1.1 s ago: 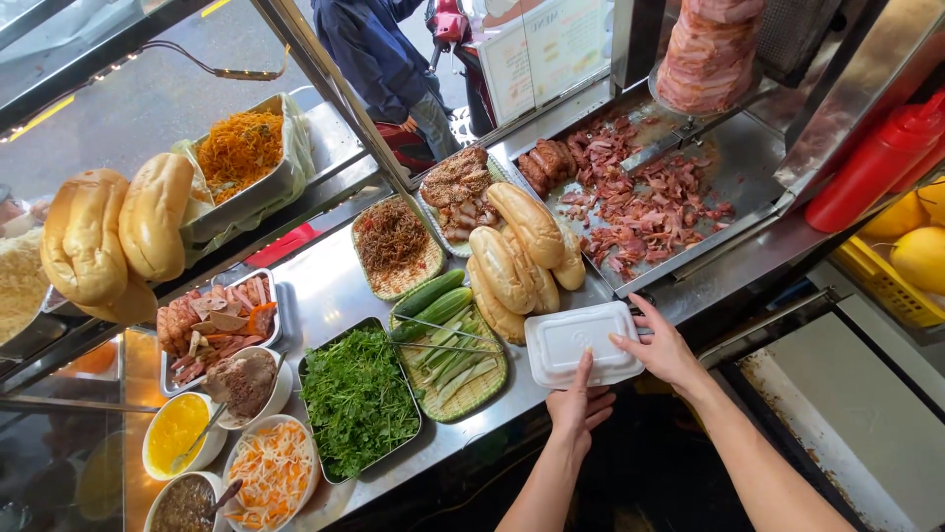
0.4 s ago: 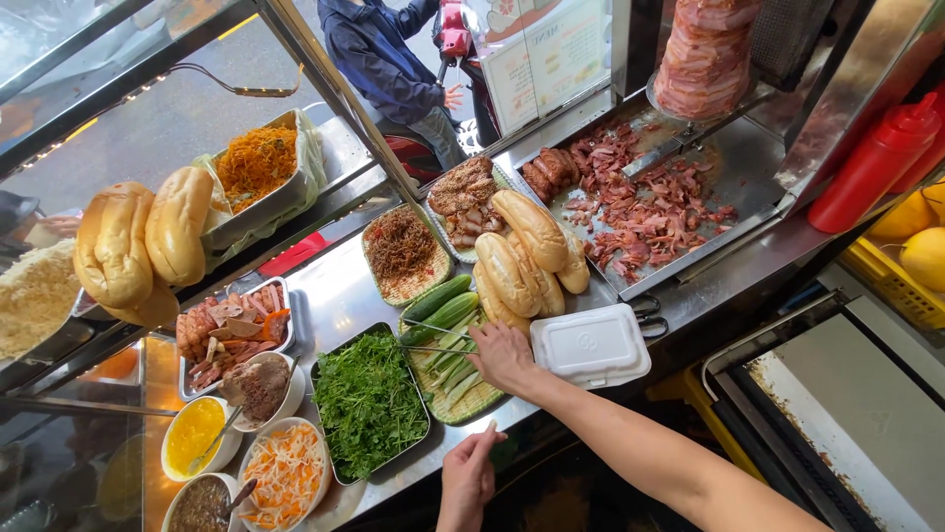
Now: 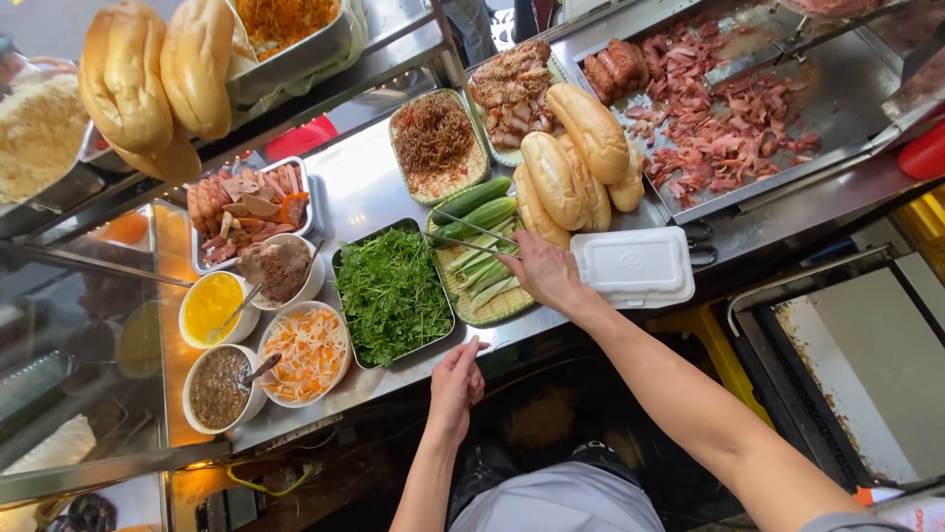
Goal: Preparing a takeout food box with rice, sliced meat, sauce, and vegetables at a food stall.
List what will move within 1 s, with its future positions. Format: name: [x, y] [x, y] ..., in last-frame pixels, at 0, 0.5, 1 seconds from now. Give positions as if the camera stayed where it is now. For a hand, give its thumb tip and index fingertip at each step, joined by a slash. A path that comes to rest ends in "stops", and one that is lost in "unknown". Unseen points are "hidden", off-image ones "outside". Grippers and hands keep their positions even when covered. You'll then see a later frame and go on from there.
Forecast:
metal tongs: [477, 236] [583, 342] outside
left hand: [474, 342]/[488, 348] [540, 356]/[554, 387] outside
right hand: [503, 260]/[519, 242] [582, 389]/[569, 379] outside

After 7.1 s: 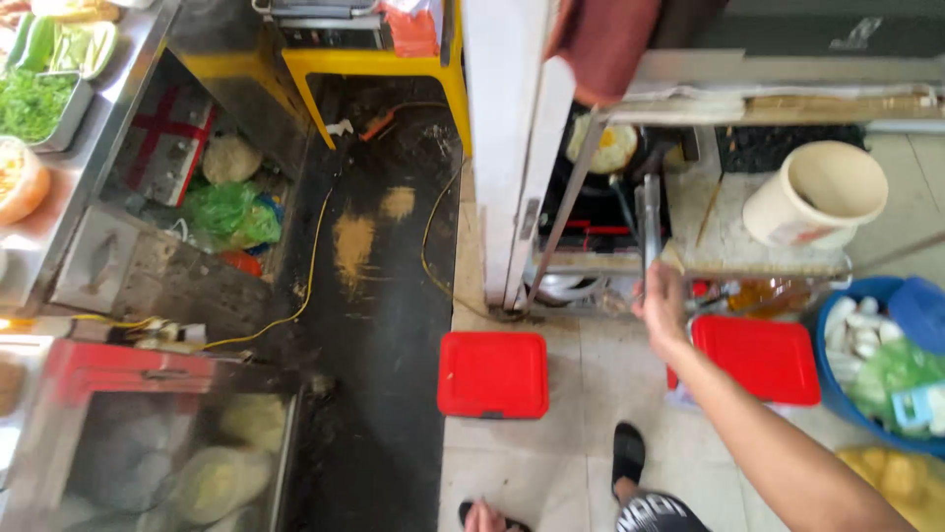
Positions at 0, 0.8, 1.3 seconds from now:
metal tongs: [651, 236] [241, 116] outside
left hand: [490, 507]/[485, 491] outside outside
right hand: [655, 267]/[648, 267] [262, 136]/[259, 146] outside

